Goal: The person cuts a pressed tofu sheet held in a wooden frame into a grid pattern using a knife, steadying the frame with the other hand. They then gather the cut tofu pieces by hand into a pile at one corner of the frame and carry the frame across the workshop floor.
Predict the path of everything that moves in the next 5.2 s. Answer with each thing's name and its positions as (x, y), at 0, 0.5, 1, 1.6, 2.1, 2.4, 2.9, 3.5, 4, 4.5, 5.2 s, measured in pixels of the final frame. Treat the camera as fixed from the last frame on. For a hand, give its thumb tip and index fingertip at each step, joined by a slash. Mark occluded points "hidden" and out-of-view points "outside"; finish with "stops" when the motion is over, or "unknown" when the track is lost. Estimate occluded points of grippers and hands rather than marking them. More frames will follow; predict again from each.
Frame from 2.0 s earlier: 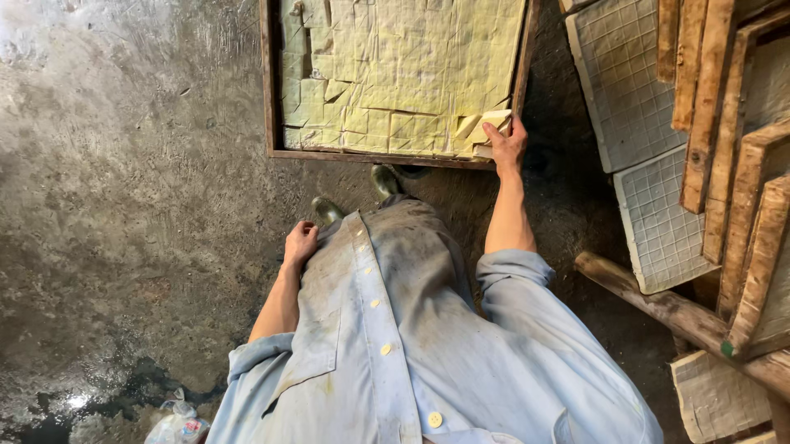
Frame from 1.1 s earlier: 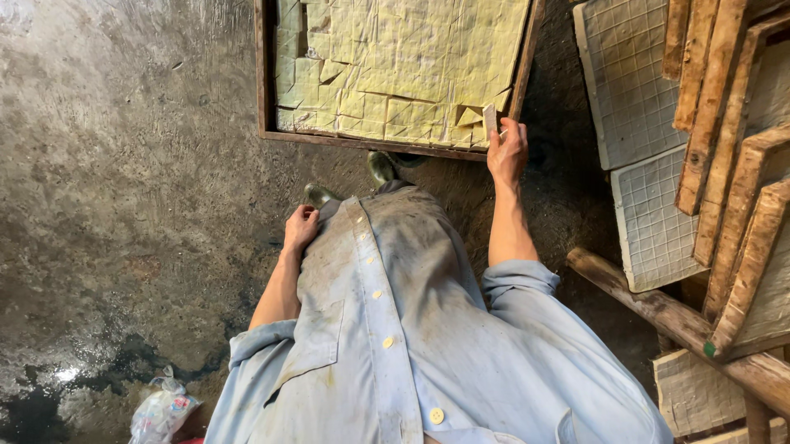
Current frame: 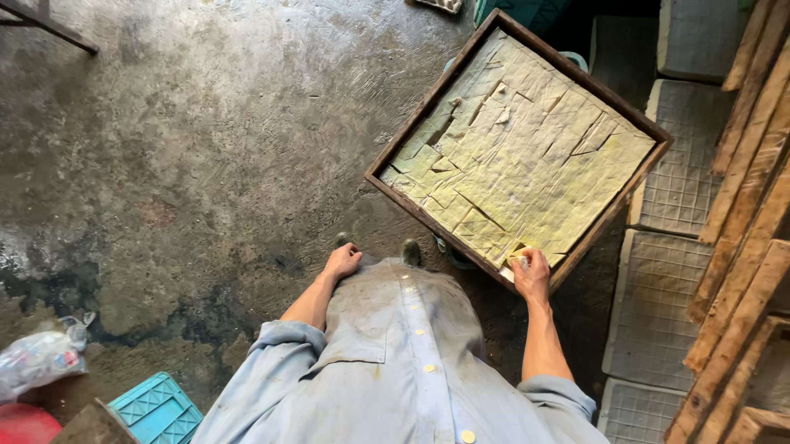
pale yellow cut tofu pieces: (520, 259) (540, 266) (539, 264) (532, 261) (516, 265) (516, 265) (516, 265) (516, 265) (516, 265) (558, 242) (546, 263)
left hand: (366, 250)/(361, 247) (367, 252)/(363, 249) (364, 253)/(360, 250) (366, 247)/(362, 243) (364, 246)/(361, 242) (349, 239)/(346, 237) (365, 182)/(362, 184) (394, 134)/(394, 142) (398, 137)/(395, 149) stops
right hand: (510, 258)/(522, 249) (522, 280)/(525, 261) (520, 279)/(526, 265) (528, 256)/(543, 248) (548, 236)/(579, 242) (555, 228)/(583, 241) (575, 221)/(584, 234) (573, 219)/(584, 230) (575, 223)/(587, 235) (569, 221)/(579, 232) (551, 244)/(579, 245)

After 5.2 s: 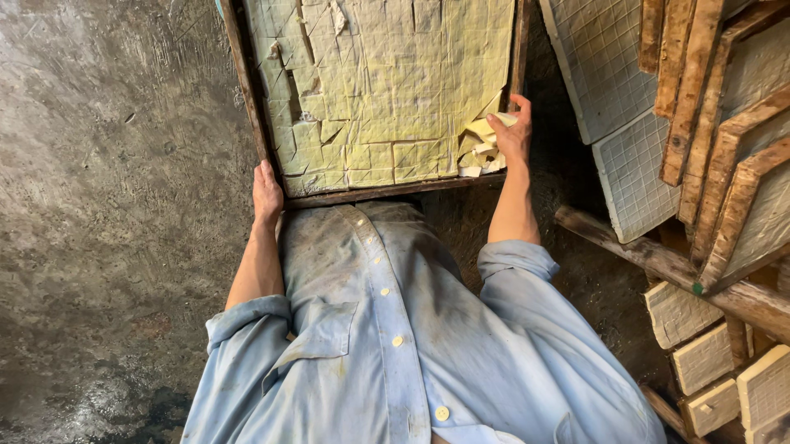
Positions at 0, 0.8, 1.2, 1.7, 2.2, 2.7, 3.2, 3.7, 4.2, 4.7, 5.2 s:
pale yellow cut tofu pieces: (491, 127) (482, 127) (478, 131) (473, 139) (472, 112) (479, 87) (491, 73) (492, 94) (489, 90) (502, 107) (482, 86)
right hand: (486, 116)/(512, 93) (483, 97)/(508, 70) (486, 106)/(496, 99) (478, 92)/(488, 103) (490, 76)/(495, 83) (500, 60)/(481, 59) (485, 64)/(494, 68) (483, 91)/(497, 87) (480, 82)/(500, 78) (497, 100)/(508, 89) (490, 91)/(491, 65)

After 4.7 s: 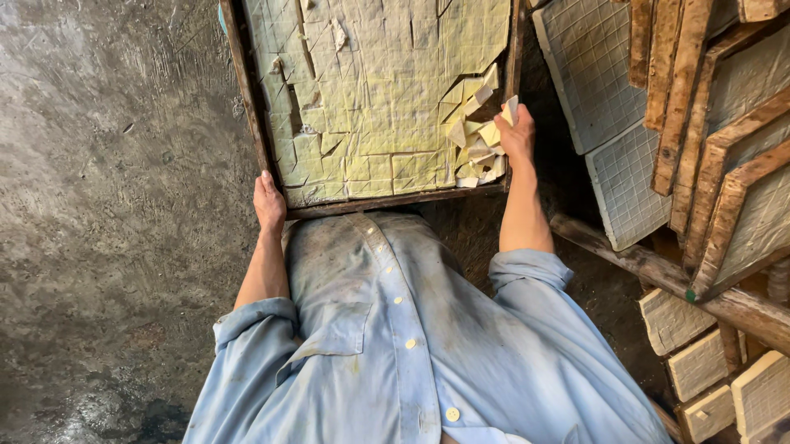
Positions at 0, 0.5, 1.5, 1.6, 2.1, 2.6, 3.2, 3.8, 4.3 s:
pale yellow cut tofu pieces: (499, 121) (479, 101) (476, 107) (476, 107) (476, 107) (491, 45) (506, 18) (485, 84) (480, 86)
right hand: (493, 114)/(503, 103) (486, 105)/(487, 80) (489, 70)/(493, 77) (493, 42)/(496, 53) (489, 31)/(495, 44) (511, 22)/(498, 31) outside/(506, 20) (497, 78)/(503, 84) (479, 13)/(487, 14)

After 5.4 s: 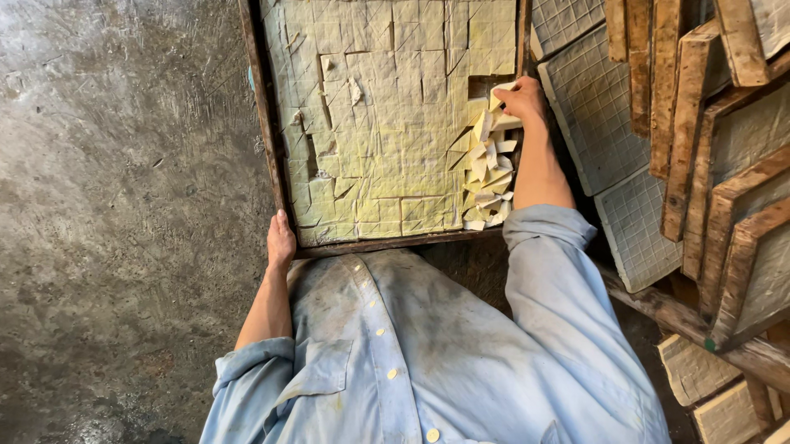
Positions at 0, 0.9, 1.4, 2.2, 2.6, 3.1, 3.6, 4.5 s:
pale yellow cut tofu pieces: (501, 99) (488, 105) (500, 101) (479, 111) (491, 56) (494, 50) (500, 65) (491, 48)
left hand: (281, 205)/(289, 218) (266, 118)/(248, 111) (272, 100)/(257, 96) (270, 104)/(261, 99) unknown
right hand: (492, 87)/(509, 85) (470, 122)/(477, 104) (496, 95)/(511, 83) (495, 47)/(492, 59) (509, 50)/(501, 59) (518, 40)/(512, 41) (512, 28)/(505, 33) (485, 37)/(495, 47)

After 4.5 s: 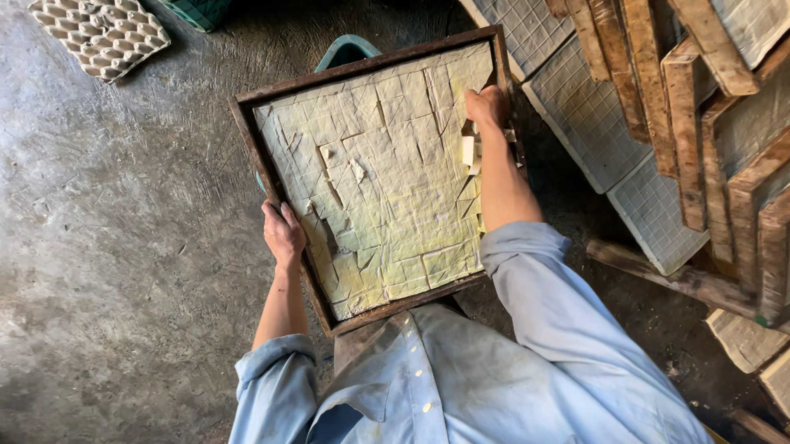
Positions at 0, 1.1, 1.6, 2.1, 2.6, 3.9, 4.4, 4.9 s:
pale yellow cut tofu pieces: (476, 99) (470, 76) (485, 90) (488, 97) (476, 100) (483, 71) (479, 75) (468, 64)
right hand: (468, 91)/(480, 96) (465, 46)/(460, 54) (486, 75)/(479, 73) (487, 98)/(495, 88) (488, 104)/(488, 79) (479, 68)/(489, 48) (478, 81)/(481, 65) (449, 64)/(452, 52)

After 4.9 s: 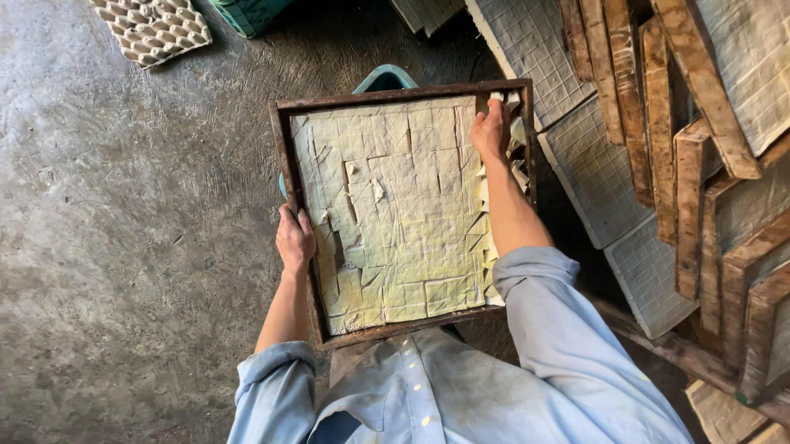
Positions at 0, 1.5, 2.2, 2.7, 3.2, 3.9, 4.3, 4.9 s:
pale yellow cut tofu pieces: (497, 109) (470, 106) (512, 107) (478, 129) (470, 157) (483, 167) (471, 183) (472, 198)
right hand: (480, 105)/(485, 95) (444, 97)/(466, 95) (507, 100)/(525, 100) (474, 155)/(465, 147) (461, 169)/(463, 147) (480, 179)/(469, 171) (476, 195)/(469, 172) (476, 214)/(468, 190)

